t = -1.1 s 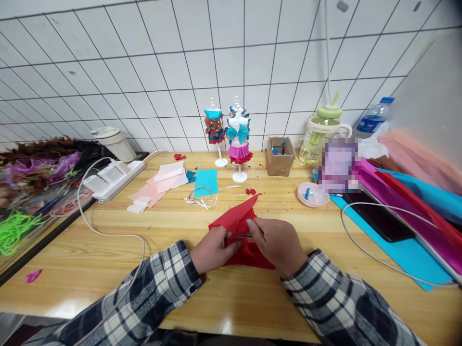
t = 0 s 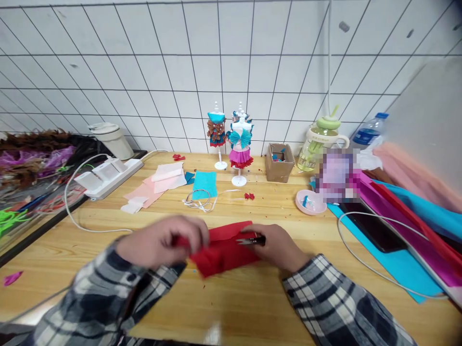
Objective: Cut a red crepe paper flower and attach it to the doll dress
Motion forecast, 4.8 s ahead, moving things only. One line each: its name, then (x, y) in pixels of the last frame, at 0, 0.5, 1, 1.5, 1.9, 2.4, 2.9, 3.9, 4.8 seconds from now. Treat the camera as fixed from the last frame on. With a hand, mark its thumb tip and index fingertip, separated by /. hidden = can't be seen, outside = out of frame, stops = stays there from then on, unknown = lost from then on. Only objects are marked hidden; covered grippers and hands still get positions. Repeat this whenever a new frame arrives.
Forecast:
red crepe paper sheet: (232, 236) (232, 236) (229, 244) (235, 250) stops
red crepe paper strip: (213, 258) (174, 193) (160, 200) stops
small black thread snips: (251, 240) (256, 195) (258, 214) (261, 211) (258, 215) (258, 213) (255, 217) stops
left hand: (198, 255)/(195, 261) (181, 197)/(184, 184) (224, 210)/(229, 211) (244, 223)/(240, 225) (241, 221)/(238, 224) (242, 223)/(239, 226) (239, 221)/(238, 222) (239, 222)/(236, 227) (236, 218)/(235, 221)
right hand: (251, 242)/(242, 233) (259, 196)/(255, 193) (246, 216)/(246, 222) (248, 214)/(245, 211) (245, 219)/(245, 221) (245, 216)/(244, 217) (245, 221)/(245, 224) (241, 222)/(242, 222) (239, 222)/(240, 221)

